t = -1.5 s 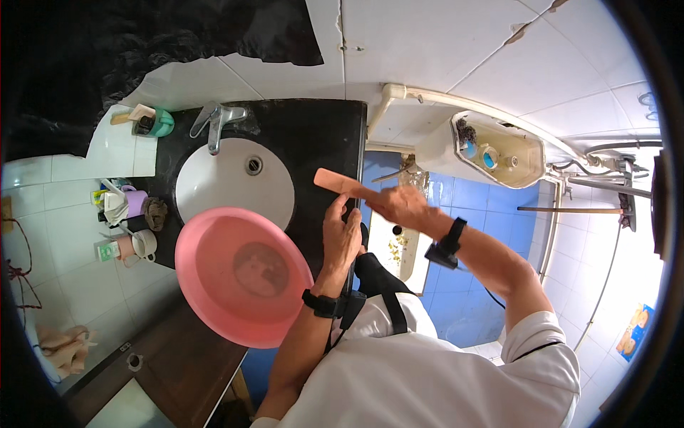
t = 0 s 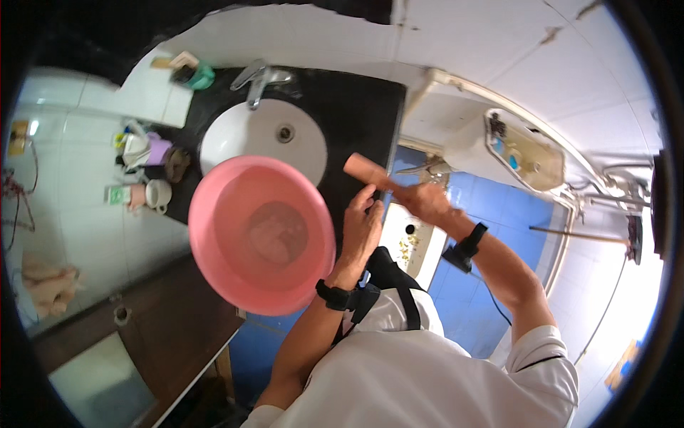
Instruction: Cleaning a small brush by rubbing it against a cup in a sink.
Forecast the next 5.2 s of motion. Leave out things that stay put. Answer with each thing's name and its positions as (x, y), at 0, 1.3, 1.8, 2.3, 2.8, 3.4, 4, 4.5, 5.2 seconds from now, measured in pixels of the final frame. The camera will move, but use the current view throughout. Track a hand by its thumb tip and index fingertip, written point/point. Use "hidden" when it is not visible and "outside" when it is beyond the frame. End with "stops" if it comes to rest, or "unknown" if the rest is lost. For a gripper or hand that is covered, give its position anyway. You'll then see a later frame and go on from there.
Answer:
peach scrub brush: (374, 174) (357, 180) (330, 124) (331, 126) (317, 127) (268, 144) (296, 89) (319, 94) (338, 97)
pink plastic basin: (262, 235) (250, 229) (246, 178) (255, 156) (252, 155) (258, 156) stops
left hand: (378, 203)/(370, 186) (206, 228)/(205, 218) (202, 184)/(202, 172) (212, 163)/(211, 159) (215, 170)/(209, 156) (274, 162)/(278, 148) (300, 104)/(302, 108) (328, 109)/(326, 113) (352, 109)/(345, 108)
right hand: (396, 186)/(386, 174) (339, 216)/(349, 230) (319, 157)/(333, 171) (321, 154)/(331, 167) (313, 159)/(328, 156) (277, 172)/(275, 152) (294, 125)/(301, 119) (319, 133)/(328, 129) (333, 132)/(341, 128)

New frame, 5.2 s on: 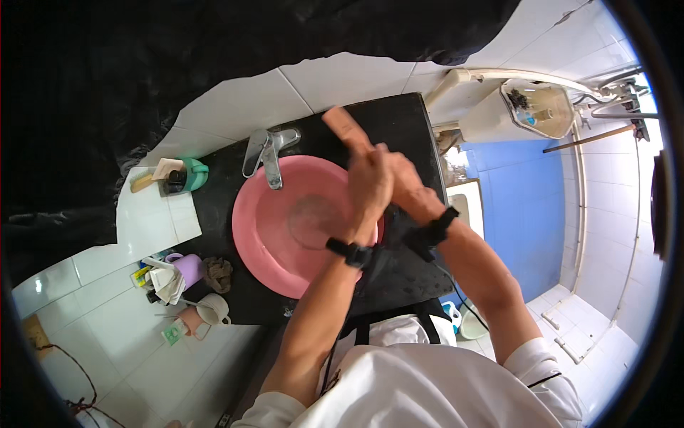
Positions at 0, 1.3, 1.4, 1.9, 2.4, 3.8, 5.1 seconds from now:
peach scrub brush: (351, 133) (413, 116) (423, 113) (412, 108) (416, 112) (422, 136) (339, 159)
left hand: (380, 143)/(364, 141) (444, 124)/(416, 113) (451, 125)/(426, 111) (438, 129)/(426, 118) (432, 131)/(423, 119) (433, 154)/(426, 141) (363, 167)/(360, 151)
right hand: (364, 171)/(367, 162) (429, 152)/(431, 147) (434, 155)/(437, 150) (427, 159)/(428, 157) (427, 153)/(424, 151) (433, 178)/(427, 175) (375, 197)/(372, 186)

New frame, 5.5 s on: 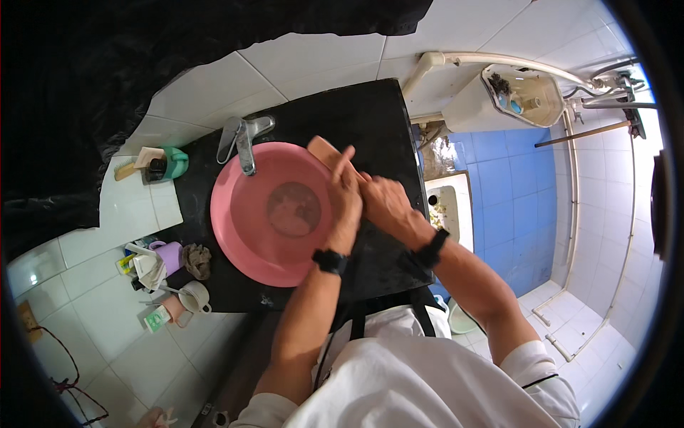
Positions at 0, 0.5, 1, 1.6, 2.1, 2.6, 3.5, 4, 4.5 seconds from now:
peach scrub brush: (330, 157) (359, 172) (367, 182) (392, 151) (404, 160) (383, 203) (373, 258) (377, 262) (385, 253)
left hand: (350, 162)/(357, 149) (376, 177)/(385, 169) (385, 187)/(395, 185) (411, 161)/(419, 164) (425, 170)/(432, 172) (409, 209)/(417, 208) (391, 265)/(400, 264) (393, 271)/(403, 271) (406, 260)/(415, 255)
right hand: (358, 194)/(357, 178) (380, 210)/(379, 199) (385, 225)/(385, 207) (409, 200)/(411, 189) (428, 199)/(425, 192) (414, 236)/(414, 234) (387, 291)/(387, 285) (386, 298)/(388, 293) (403, 287)/(402, 283)

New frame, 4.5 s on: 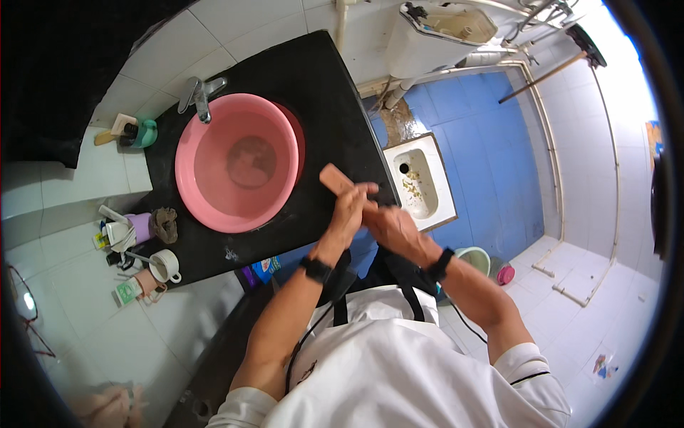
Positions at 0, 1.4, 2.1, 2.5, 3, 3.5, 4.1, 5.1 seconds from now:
peach scrub brush: (341, 184) (360, 159) (380, 190) (360, 130) (350, 103) (351, 93) (364, 135) (335, 186)
left hand: (364, 187)/(374, 184) (390, 192)/(375, 161) (407, 212)/(389, 181) (385, 154)/(368, 124) (375, 126)/(359, 100) (375, 121)/(367, 95) (397, 165)/(385, 136) (325, 264)/(321, 254)
right hand: (369, 220)/(366, 215) (397, 193)/(383, 175) (412, 209)/(401, 195) (392, 153)/(379, 140) (381, 131)/(369, 120) (379, 130)/(367, 112) (400, 167)/(388, 152) (353, 212)/(343, 193)

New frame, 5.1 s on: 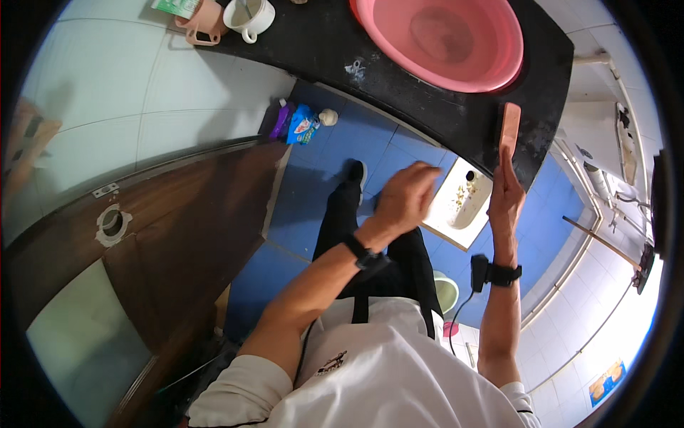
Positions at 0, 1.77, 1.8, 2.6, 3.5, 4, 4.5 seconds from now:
peach scrub brush: (509, 135) (470, 161) (472, 163) (525, 221) (538, 178) (545, 197) (550, 193)
blue detergent bag: (303, 125) (340, 232) (351, 245) (492, 156) (537, 88) (560, 127) (557, 135)
left hand: (431, 181)/(436, 169) (285, 231)/(291, 232) (287, 240)/(294, 242) (503, 213)/(498, 119) (479, 143)/(467, 103) (507, 137)/(489, 103) (502, 130)/(491, 106)
right hand: (499, 168)/(506, 147) (449, 200)/(457, 204) (450, 203)/(456, 205) (495, 216)/(497, 226) (512, 171)/(500, 172) (526, 192)/(519, 205) (532, 189)/(528, 203)

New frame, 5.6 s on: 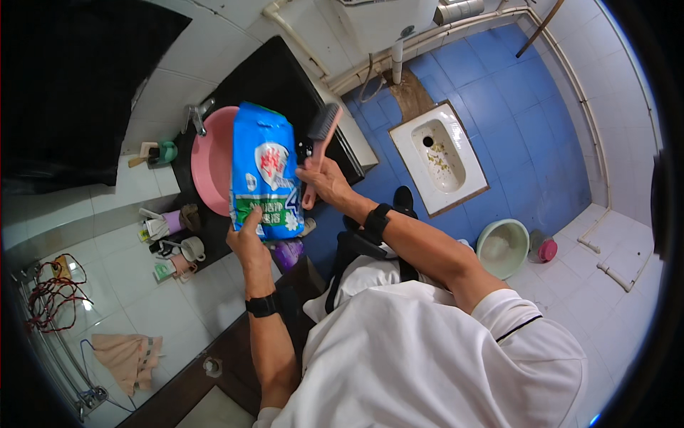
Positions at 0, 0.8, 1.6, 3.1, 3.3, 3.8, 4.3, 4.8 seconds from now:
peach scrub brush: (322, 143) (333, 147) (543, 199) (318, 145) (306, 184) (323, 170) (312, 184) (299, 184)
blue detergent bag: (266, 173) (262, 176) (513, 158) stops
left hand: (256, 208)/(249, 201) (268, 218)/(269, 201) (413, 184)/(414, 181) (309, 207)/(306, 194) (315, 211)/(309, 187) (349, 201)/(331, 165) (338, 210)/(319, 174) (324, 213)/(307, 177)
right hand: (296, 171)/(307, 173) (292, 186)/(306, 188) (520, 193)/(516, 198) (335, 172)/(326, 155) (337, 206)/(336, 199) (356, 188)/(348, 177) (351, 196)/(336, 183) (338, 203)/(322, 190)

